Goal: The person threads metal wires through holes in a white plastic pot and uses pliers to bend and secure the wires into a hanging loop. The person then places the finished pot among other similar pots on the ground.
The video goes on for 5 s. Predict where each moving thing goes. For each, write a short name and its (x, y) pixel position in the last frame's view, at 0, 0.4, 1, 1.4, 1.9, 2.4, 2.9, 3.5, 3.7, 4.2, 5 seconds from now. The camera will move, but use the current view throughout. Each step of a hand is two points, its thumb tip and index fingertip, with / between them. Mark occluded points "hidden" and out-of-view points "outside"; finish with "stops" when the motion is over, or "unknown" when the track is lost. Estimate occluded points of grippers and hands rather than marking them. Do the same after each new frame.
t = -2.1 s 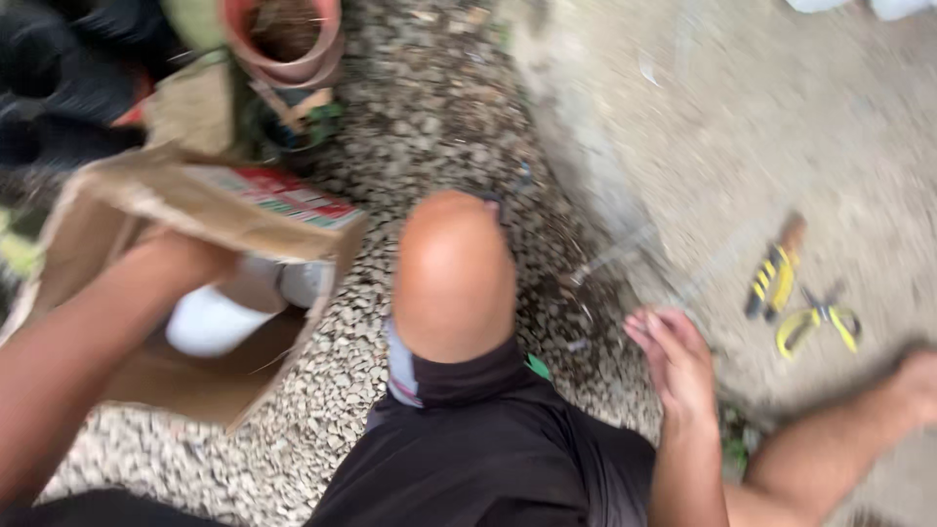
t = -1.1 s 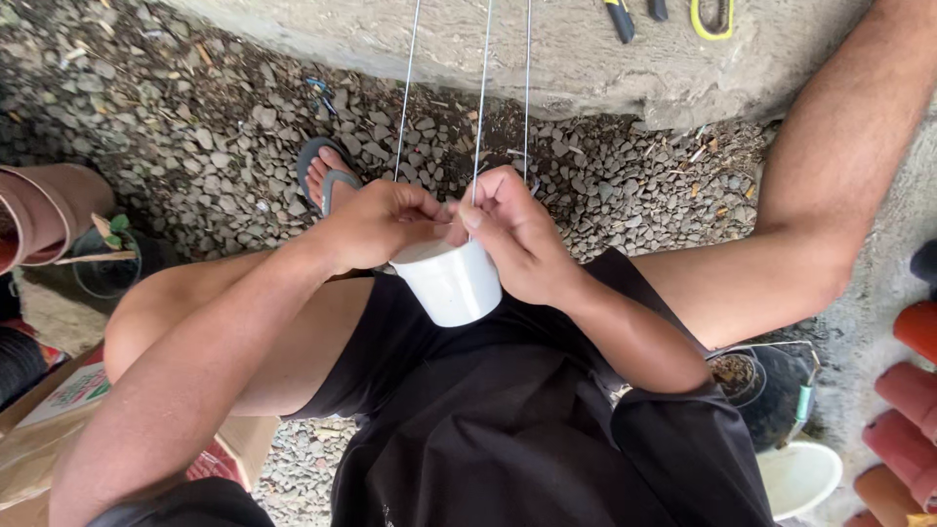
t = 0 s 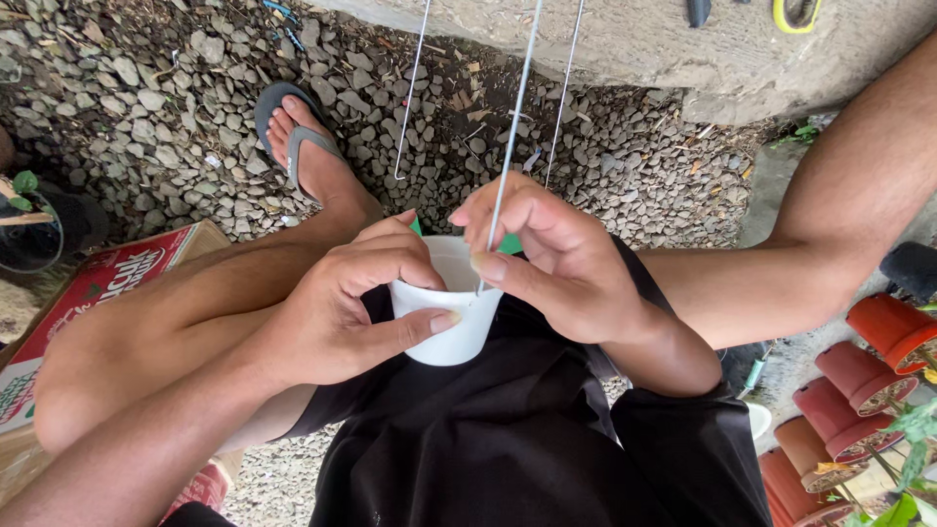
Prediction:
white plastic pot: (445, 305) (457, 287) (446, 287) (442, 287) (428, 288) (442, 296) (445, 303) (452, 315) (458, 314) (419, 352) (421, 346)
three-strand metal wire hanger: (515, 124) (524, 120) (519, 106) (518, 103) (498, 122) (495, 129) (495, 132) (504, 101) (492, 85) (428, 120) (426, 145)
left hand: (446, 326)/(438, 309) (447, 320)/(443, 302) (447, 314)/(439, 297) (447, 319)/(435, 296) (463, 327)/(452, 296) (469, 322)/(469, 297) (470, 326)/(472, 307) (462, 313)/(465, 299) (455, 302)/(463, 278) (352, 302)/(363, 313) (330, 284)/(367, 306)
right hand: (481, 268)/(492, 261) (482, 285)/(500, 275) (478, 283)/(483, 269) (476, 277)/(482, 263) (465, 289)/(475, 274) (467, 289)/(471, 278) (467, 297)/(472, 284) (542, 161)/(590, 116) (524, 182)/(516, 153) (510, 301)/(492, 275) (477, 326)/(463, 303)

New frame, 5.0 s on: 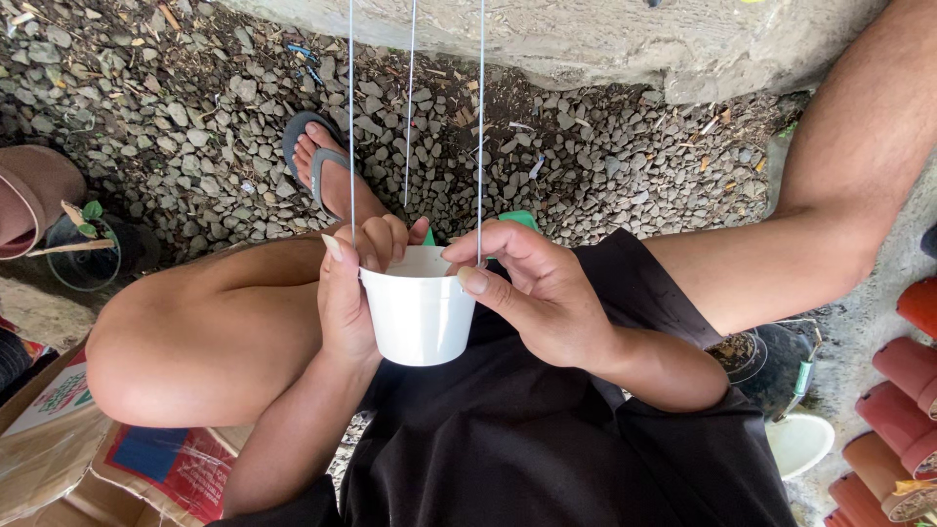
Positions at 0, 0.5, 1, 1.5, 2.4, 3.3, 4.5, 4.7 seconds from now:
white plastic pot: (420, 306) (421, 304) (434, 302) (460, 287) (439, 297) (444, 316) (455, 316) (458, 320)
three-strand metal wire hanger: (410, 114) (409, 109) (441, 112) (463, 120) (443, 135) (466, 149) stops
left hand: (333, 243)/(370, 273) (338, 237)/(369, 271) (365, 241)/(401, 241) (449, 269)/(442, 229) (372, 263)/(450, 244) (361, 275)/(464, 259) (382, 281)/(471, 256) (385, 283)/(473, 259)
right hand: (468, 279)/(454, 259) (467, 281)/(453, 261) (464, 280)/(469, 269) (465, 267)/(456, 253) (528, 238)/(511, 221) (499, 301)/(484, 265) (512, 301)/(491, 285) (513, 303)/(493, 288)

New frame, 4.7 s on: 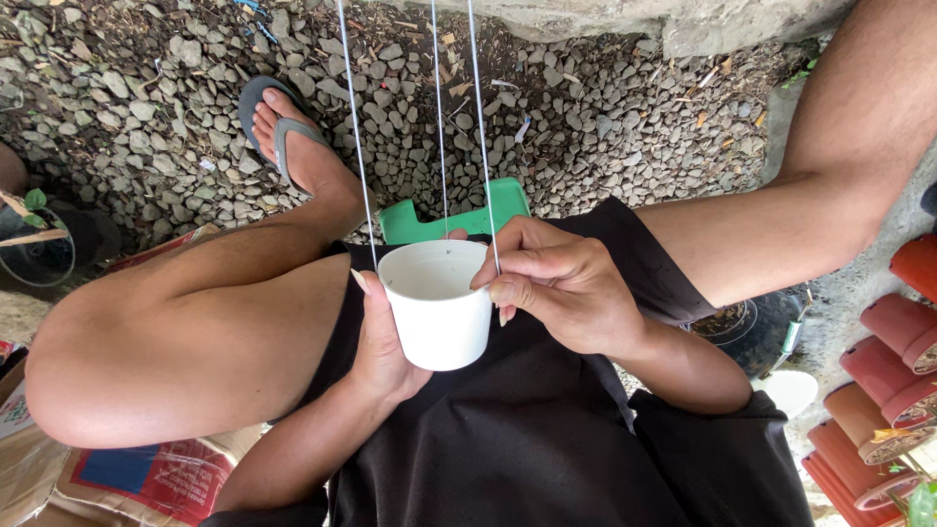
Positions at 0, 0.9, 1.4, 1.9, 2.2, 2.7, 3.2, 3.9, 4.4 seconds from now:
white plastic pot: (439, 305) (437, 289) (448, 285) (454, 278) (459, 259) (467, 243) (457, 135) (455, 189) (412, 127)
three-strand metal wire hanger: (441, 117) (451, 109) (464, 95) (448, 32) outside outside hidden hidden hidden
left hand: (355, 271)/(454, 237) (355, 252)/(450, 232) (370, 257)/(454, 233) (378, 262)/(456, 221) (387, 237)/(458, 202) (334, 248)/(447, 119) (286, 118)/outside (474, 378)/outside (395, 327)/outside
right hand: (495, 289)/(473, 274) (497, 279)/(445, 214) (492, 278)/(448, 212) (506, 288)/(451, 192) (521, 265)/(449, 180) (610, 338)/(435, 81) (537, 246)/outside (461, 306)/(707, 32) (430, 265)/outside

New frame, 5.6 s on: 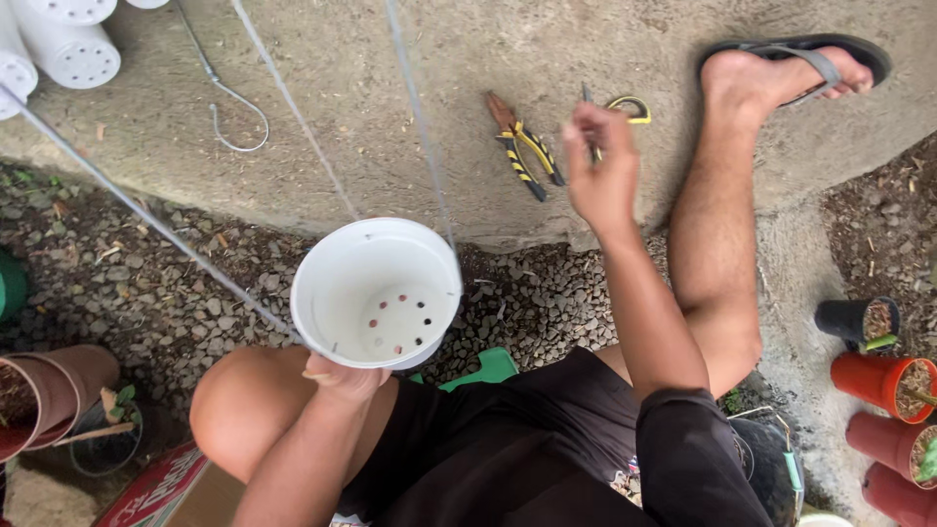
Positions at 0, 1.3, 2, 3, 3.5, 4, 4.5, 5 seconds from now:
white plastic pot: (376, 293) (367, 303) (435, 304) (455, 318) stops
three-strand metal wire hanger: (286, 102) (243, 58) (412, 77) (542, 66) (546, 62) (551, 58) (559, 50) (563, 49)
rusty pliers with yellow-black handles: (521, 142) (571, 129) (544, 150) (502, 195) (510, 198) (501, 199) (495, 200) (490, 196)
left hand: (317, 363)/(361, 267) (313, 376)/(357, 274) (374, 362)/(414, 256) (385, 365)/(453, 269) (387, 364)/(450, 266) (391, 365)/(444, 265) stops
right hand: (558, 128)/(568, 111) (542, 124)/(536, 143) (578, 178)/(549, 151) (589, 221)/(543, 172) (593, 217)/(551, 175) (563, 220)/(539, 176) (562, 212)/(534, 165) (552, 206)/(536, 168)

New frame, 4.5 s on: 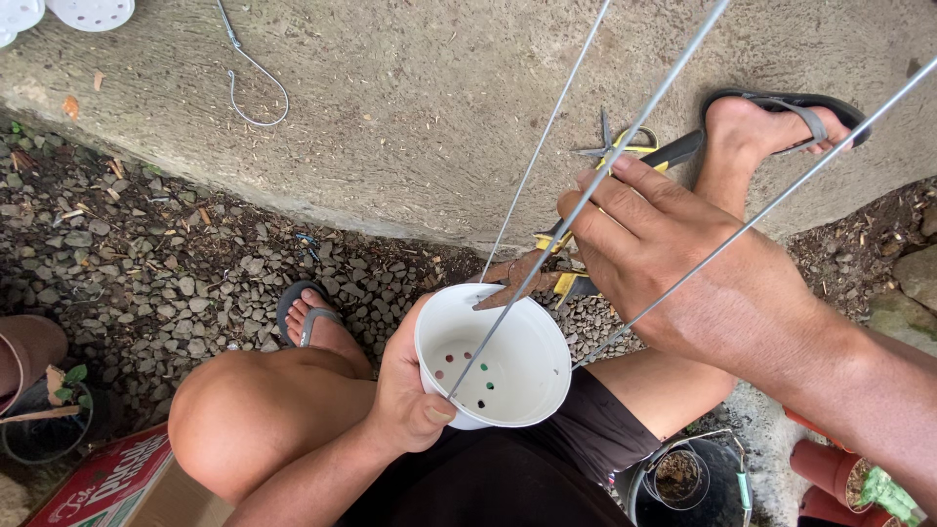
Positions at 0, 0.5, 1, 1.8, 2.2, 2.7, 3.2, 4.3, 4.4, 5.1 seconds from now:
three-strand metal wire hanger: (641, 117) (644, 116) (618, 115) (581, 113) (562, 118) (565, 120) (529, 119) (541, 113) (542, 113) (601, 109)
left hand: (444, 410)/(477, 299) (445, 409)/(474, 300) (446, 404)/(471, 295) (440, 402)/(464, 290) (440, 399)/(469, 294) (438, 401)/(465, 295) (436, 398)/(460, 291) (437, 397)/(458, 296) (436, 397)/(459, 296) (447, 393)/(474, 291)
right hand: (613, 266)/(592, 217) (604, 259)/(594, 221) (602, 265)/(597, 231) (600, 258)/(580, 235) (609, 260)/(586, 210) (615, 267)/(593, 215) (614, 271)/(591, 227) (614, 265)/(598, 222) (616, 270)/(599, 225) (614, 265)/(586, 215)

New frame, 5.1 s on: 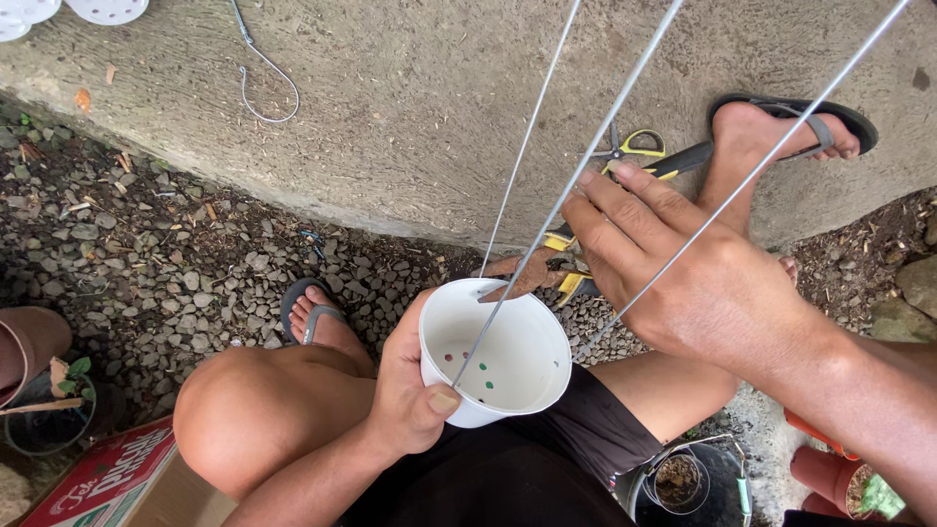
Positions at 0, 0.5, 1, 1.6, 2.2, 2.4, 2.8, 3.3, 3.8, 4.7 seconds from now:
three-strand metal wire hanger: (609, 117) (652, 117) (666, 121) (644, 122) (620, 121) (619, 119) (628, 120) (623, 121) (654, 118) (669, 111)
left hand: (450, 399)/(478, 295) (460, 401)/(473, 294) (454, 399)/(474, 299) (455, 391)/(474, 300) (456, 390)/(474, 301) (454, 388)/(473, 300) (455, 394)/(470, 302) (451, 398)/(465, 303) (448, 402)/(459, 306) (452, 403)/(456, 305)
right hand: (618, 272)/(591, 222) (622, 270)/(594, 221) (608, 279)/(589, 226) (622, 265)/(595, 227) (622, 273)/(598, 234) (616, 279)/(596, 231) (625, 270)/(597, 235) (622, 266)/(595, 230) (604, 275)/(589, 231) (593, 275)/(585, 242)

